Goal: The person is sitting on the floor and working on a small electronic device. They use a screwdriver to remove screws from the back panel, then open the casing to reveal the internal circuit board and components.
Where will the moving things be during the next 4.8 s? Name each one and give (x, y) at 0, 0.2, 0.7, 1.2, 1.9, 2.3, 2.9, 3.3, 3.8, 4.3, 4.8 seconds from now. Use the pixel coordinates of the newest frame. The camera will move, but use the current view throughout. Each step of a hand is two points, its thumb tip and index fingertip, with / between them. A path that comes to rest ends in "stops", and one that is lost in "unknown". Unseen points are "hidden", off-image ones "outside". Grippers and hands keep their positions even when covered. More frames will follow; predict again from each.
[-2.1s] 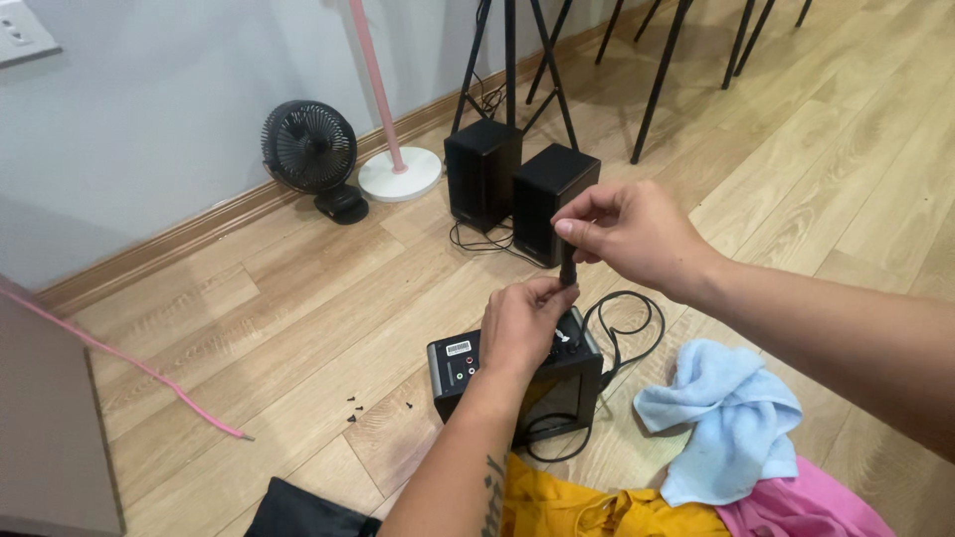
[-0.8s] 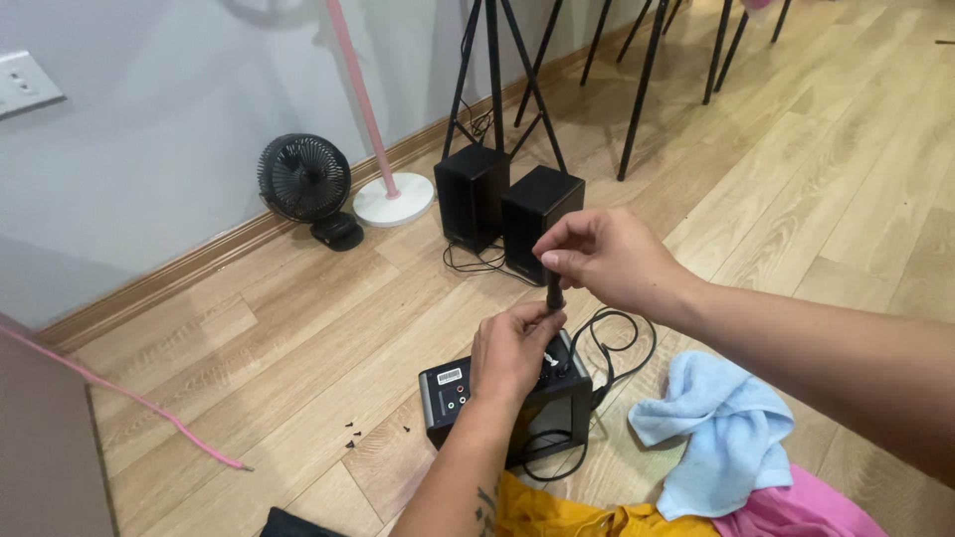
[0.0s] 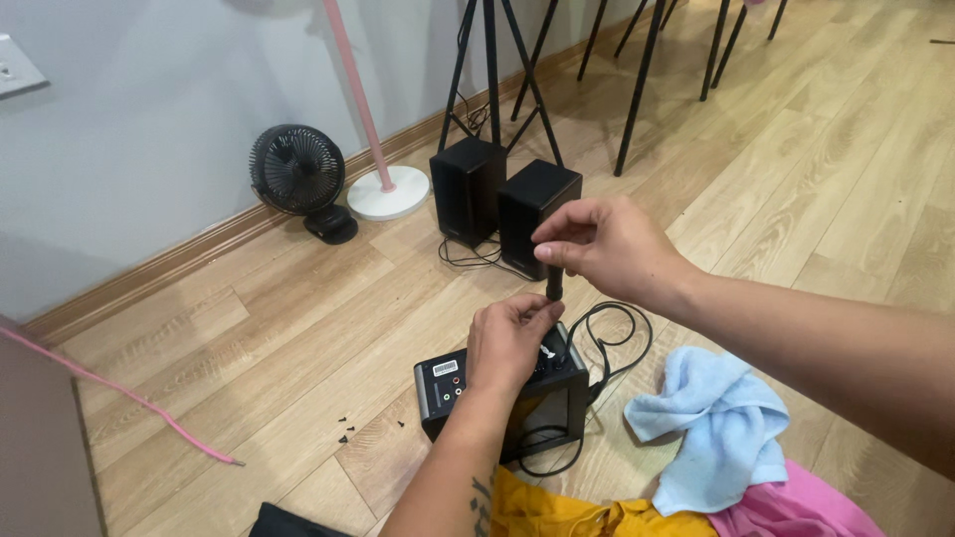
right hand: (540, 254)/(534, 238) (541, 255)/(531, 237) (545, 247)/(540, 236) (539, 249)/(531, 235) (544, 247)/(538, 235) (542, 245)/(537, 235) (615, 224)/(569, 184) (549, 240)/(551, 232) stops

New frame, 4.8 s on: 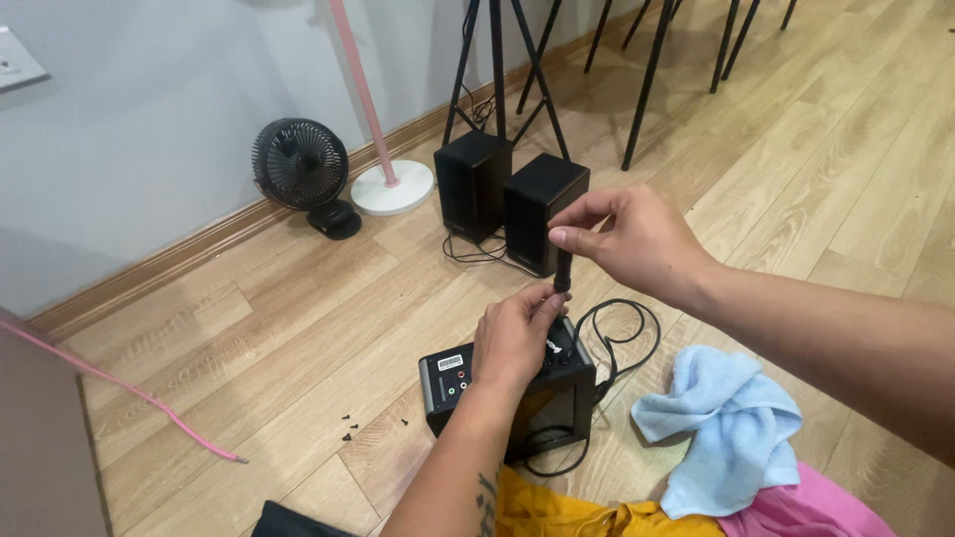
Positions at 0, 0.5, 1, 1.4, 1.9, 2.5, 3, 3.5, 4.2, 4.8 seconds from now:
black-handled screwdriver: (563, 274) (564, 276) (557, 278) (562, 282) (567, 276) (602, 235) hidden hidden hidden (690, 362)
small amplifier unit with power cord: (515, 389) (515, 389) (515, 389) (515, 389) (515, 389) (515, 389) (508, 400) (505, 410) (500, 401) (494, 391)
glossy black cover panel: (549, 412) (549, 412) (549, 412) (549, 412) (549, 412) (549, 412) (539, 426) (510, 442) (501, 430) hidden
left hand: (557, 299)/(567, 293) (558, 302)/(565, 294) (560, 300)/(569, 295) (560, 308)/(565, 301) (558, 332)/(560, 308) (559, 330)/(552, 306) (536, 310)/(529, 293) (353, 389)/(370, 382) (392, 365)/(407, 381) (438, 413)/(449, 374)
right hand: (558, 237)/(552, 228) (569, 237)/(561, 227) (547, 242)/(545, 231) (553, 253)/(549, 236) (568, 241)/(554, 225) (617, 167)/(594, 153) (580, 407)/(567, 339) (594, 423)/(573, 353) (585, 404)/(568, 353) (576, 416)/(588, 384)

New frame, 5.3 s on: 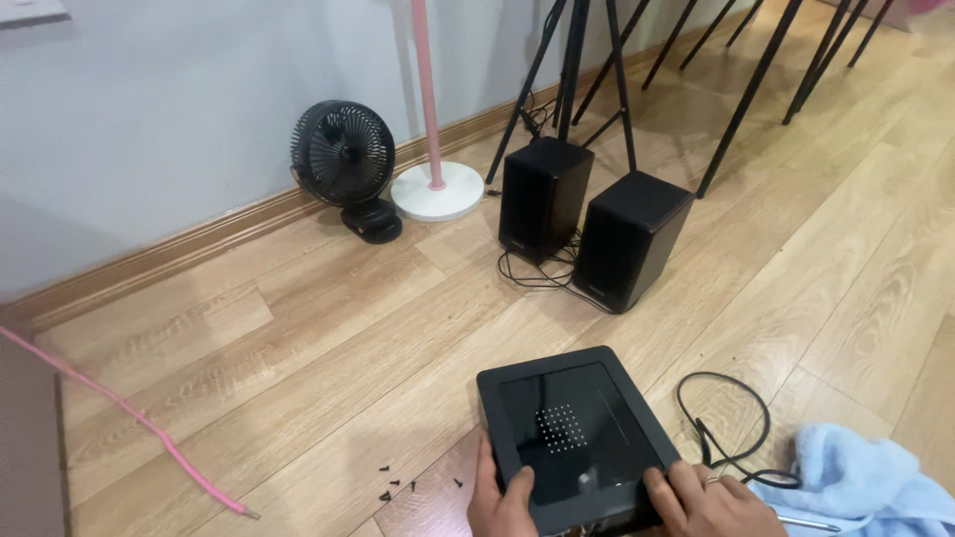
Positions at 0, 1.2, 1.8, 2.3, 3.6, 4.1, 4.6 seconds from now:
black-handled screwdriver: (791, 522) hidden (712, 385) (482, 297) (775, 519) hidden hidden
small amplifier unit with power cord: (579, 445) (589, 439) (611, 457) (611, 457) (590, 444) (592, 438) (591, 428)
dusty black vented cover panel: (576, 436) (589, 434) (546, 356) (359, 330) (401, 371) stops
left hand: (528, 470)/(484, 436) (549, 462)/(499, 432) (535, 429)/(471, 372) (356, 413)/(374, 395) unknown
right hand: (642, 510)/(658, 468) (666, 441)/(670, 446) (602, 301)/(614, 320) (368, 228)/(387, 260) (714, 471)/(686, 450) (709, 523)/(694, 521) (693, 493)/(692, 503)

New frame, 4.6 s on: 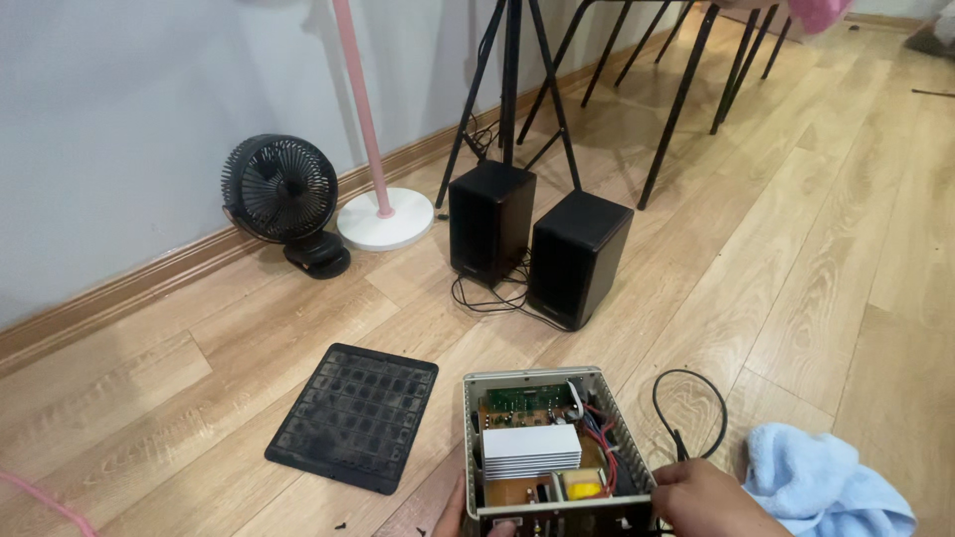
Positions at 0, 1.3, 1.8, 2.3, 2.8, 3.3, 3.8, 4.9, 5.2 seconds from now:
black-handled screwdriver: hidden hidden hidden hidden hidden (774, 414) (734, 404) (682, 441) hidden
small amplifier unit with power cord: (552, 456) (552, 429) (533, 435) (531, 440) (550, 439) (574, 421) (552, 436) (544, 459) (531, 467)
left hand: (517, 518)/(475, 467) (481, 451)/(465, 448) (464, 463)/(450, 457) (466, 468)/(455, 458) (475, 446)/(456, 437) (487, 451)/(479, 422) (487, 445)/(460, 419) (463, 479)/(438, 435) (441, 481)/(430, 450)

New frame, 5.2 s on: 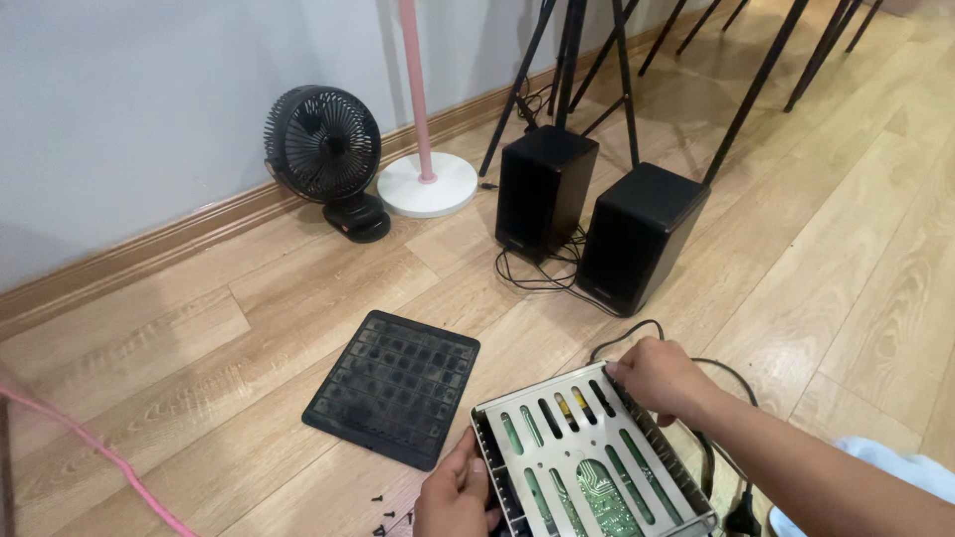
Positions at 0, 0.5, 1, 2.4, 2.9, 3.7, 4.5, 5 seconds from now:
black-handled screwdriver: hidden hidden hidden (773, 387) (750, 425) (714, 376) (719, 341) (715, 338)
small amplifier unit with power cord: (586, 462) (587, 469) (584, 468) (565, 375) (554, 371) (537, 353) (545, 339) (546, 341)
left hand: (480, 464)/(468, 430) (519, 528)/(472, 435) outside/(467, 452) (490, 475)/(481, 432) (497, 471)/(471, 414) (486, 466)/(465, 406) stops
right hand: (609, 361)/(629, 396) (813, 475)/(750, 394) unknown

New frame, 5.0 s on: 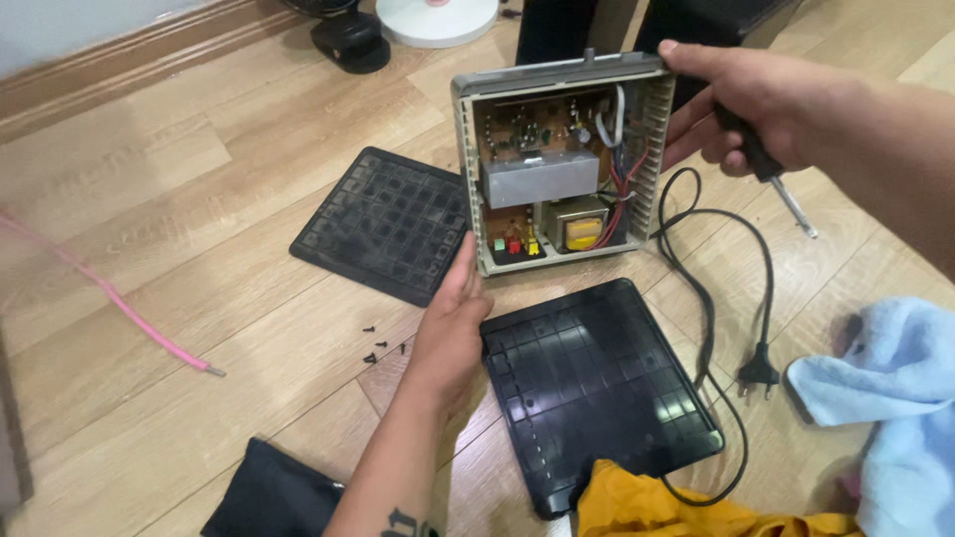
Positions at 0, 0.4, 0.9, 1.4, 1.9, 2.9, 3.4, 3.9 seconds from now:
black-handled screwdriver: (766, 167) (757, 165) (749, 152) (746, 151) (747, 150) (748, 149) (751, 150) (753, 143)
right hand: (664, 45)/(661, 146) (657, 43)/(651, 148) (647, 40)/(647, 139) (646, 39)/(644, 138) (647, 38)/(642, 142) (647, 37)/(642, 139) (648, 39)/(646, 139) (644, 44)/(651, 134)

